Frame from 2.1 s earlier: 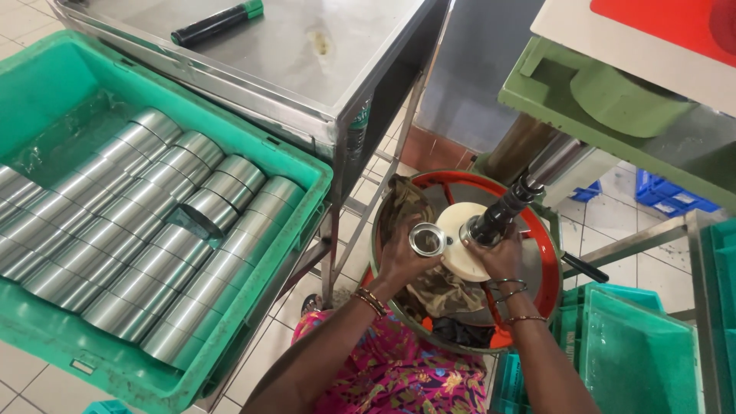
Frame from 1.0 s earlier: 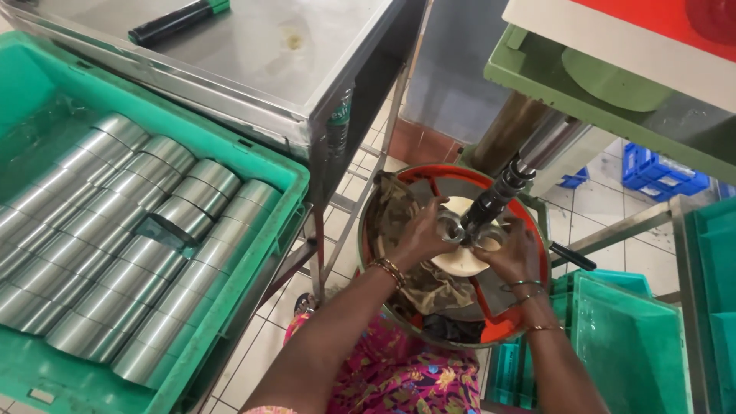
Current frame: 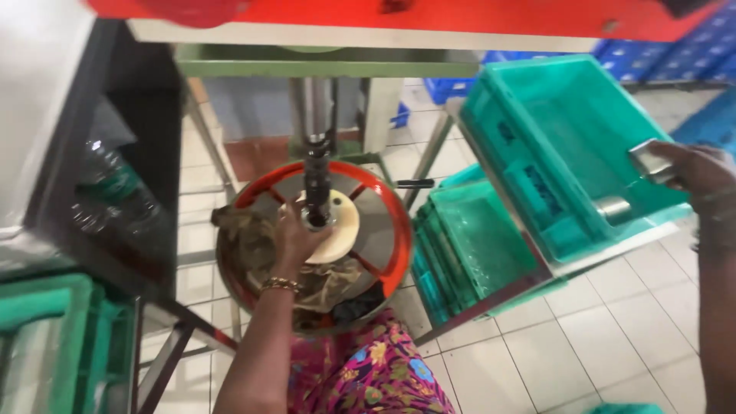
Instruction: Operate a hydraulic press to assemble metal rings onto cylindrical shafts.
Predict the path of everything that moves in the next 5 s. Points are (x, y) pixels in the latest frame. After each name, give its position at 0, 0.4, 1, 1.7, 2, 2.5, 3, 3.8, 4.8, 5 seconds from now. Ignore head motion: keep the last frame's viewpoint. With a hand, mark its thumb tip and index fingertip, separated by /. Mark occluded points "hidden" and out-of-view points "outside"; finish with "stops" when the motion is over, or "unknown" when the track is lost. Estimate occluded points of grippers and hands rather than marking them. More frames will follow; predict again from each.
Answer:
shiny steel ring: (652, 160) (602, 203) hidden hidden hidden hidden hidden hidden hidden hidden
shiny steel ring: (317, 215) (307, 215) (329, 217) (336, 215) (337, 215) (335, 211) stops
left hand: (332, 230)/(301, 192) (324, 229)/(291, 195) (343, 234)/(308, 192) outside/(295, 391) outside outside outside outside outside outside
right hand: (663, 157)/(653, 152) (604, 168)/(608, 170) unknown

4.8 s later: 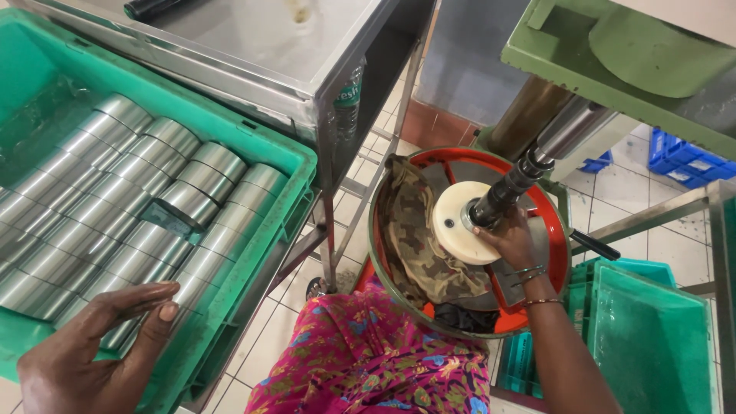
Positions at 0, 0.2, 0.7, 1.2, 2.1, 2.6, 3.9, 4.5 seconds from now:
shiny steel ring: (478, 215) (479, 214) (478, 215) (478, 214) (478, 215) (479, 216) (483, 199) (473, 204)
left hand: (169, 308)/(160, 290) (170, 311)/(163, 294) (168, 313)/(161, 296) (169, 311)/(161, 293) (172, 308)/(162, 287) (173, 307)/(163, 285) (9, 162)/outside outside
right hand: (473, 232)/(494, 199) (473, 232)/(493, 200) (475, 233)/(496, 197) (473, 232)/(495, 199) (473, 232)/(494, 198) (473, 232)/(495, 199) (484, 210)/(503, 194) (476, 219)/(490, 196)

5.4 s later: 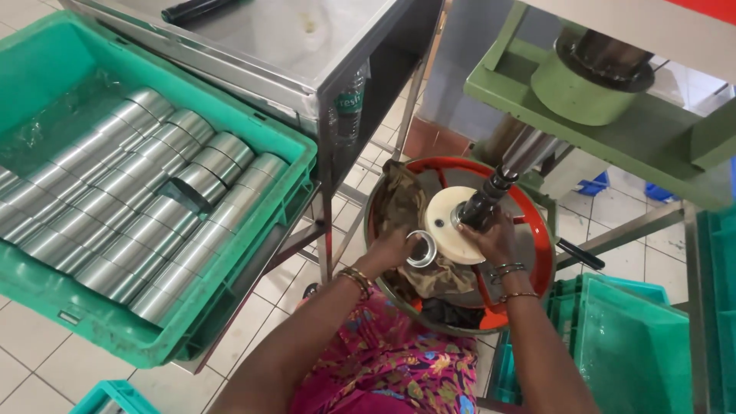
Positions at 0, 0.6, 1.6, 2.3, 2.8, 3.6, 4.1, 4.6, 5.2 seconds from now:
left hand: (420, 236)/(409, 234) (432, 269)/(418, 226) (433, 270)/(416, 224) (433, 270)/(415, 226) (432, 269)/(415, 225) (432, 272)/(416, 229) (439, 251)/(431, 216) (429, 272)/(411, 221) (431, 271)/(412, 221)
right hand: (458, 229)/(479, 204) (461, 230)/(484, 204) (466, 232)/(494, 203) (464, 230)/(494, 199) (465, 232)/(494, 203) (462, 228)/(489, 206) stops

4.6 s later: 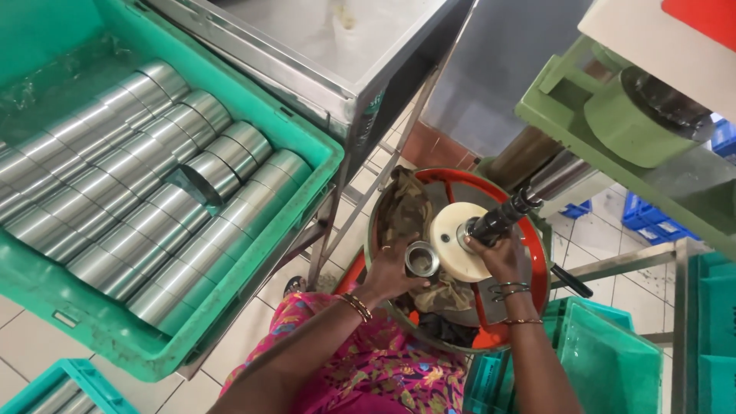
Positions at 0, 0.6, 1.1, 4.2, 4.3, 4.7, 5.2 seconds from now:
shiny steel ring: (421, 260) (423, 259) (424, 259) (482, 237) (481, 237) (490, 231) (483, 230)
left hand: (427, 286)/(414, 233) (430, 286)/(416, 233) (431, 283)/(416, 233) (482, 256)/(484, 207) (481, 256)/(485, 207) (480, 260)/(474, 209) (225, 278)/(202, 243)

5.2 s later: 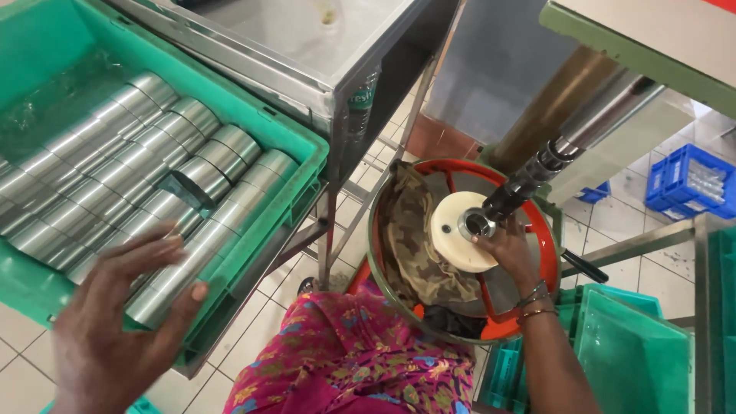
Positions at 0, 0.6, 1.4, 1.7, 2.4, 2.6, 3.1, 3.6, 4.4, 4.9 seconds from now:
left hand: (203, 283)/(176, 249) (178, 258)/(164, 239) (177, 259)/(163, 244) stops

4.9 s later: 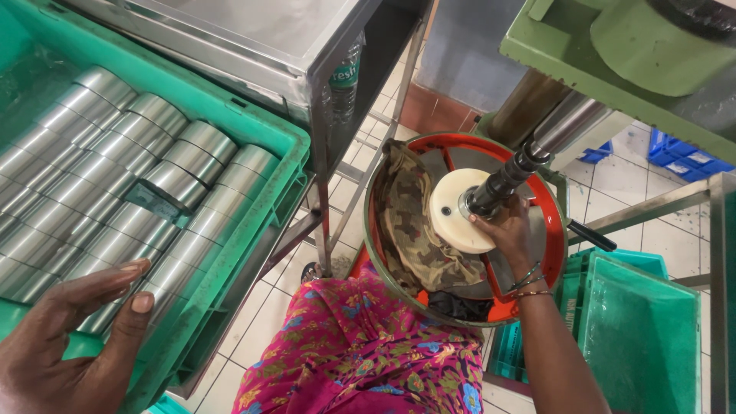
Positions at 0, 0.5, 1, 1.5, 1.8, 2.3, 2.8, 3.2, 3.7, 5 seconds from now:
shiny steel ring: hidden hidden outside outside outside (51, 250) (402, 228) (419, 229) (413, 230) (413, 226)
left hand: (143, 293)/(128, 282) (159, 290)/(142, 267) (167, 287)/(156, 258) outside outside outside/(33, 250) (408, 230)/(399, 217) (422, 215)/(417, 210) (429, 249)/(405, 206) (429, 244)/(405, 207)
right hand: (468, 222)/(495, 191) (471, 221)/(498, 190) (464, 212)/(492, 188) (481, 197)/(500, 183) (483, 198)/(500, 183) (475, 206)/(511, 187) (466, 200)/(485, 177) (461, 208)/(485, 185) stops

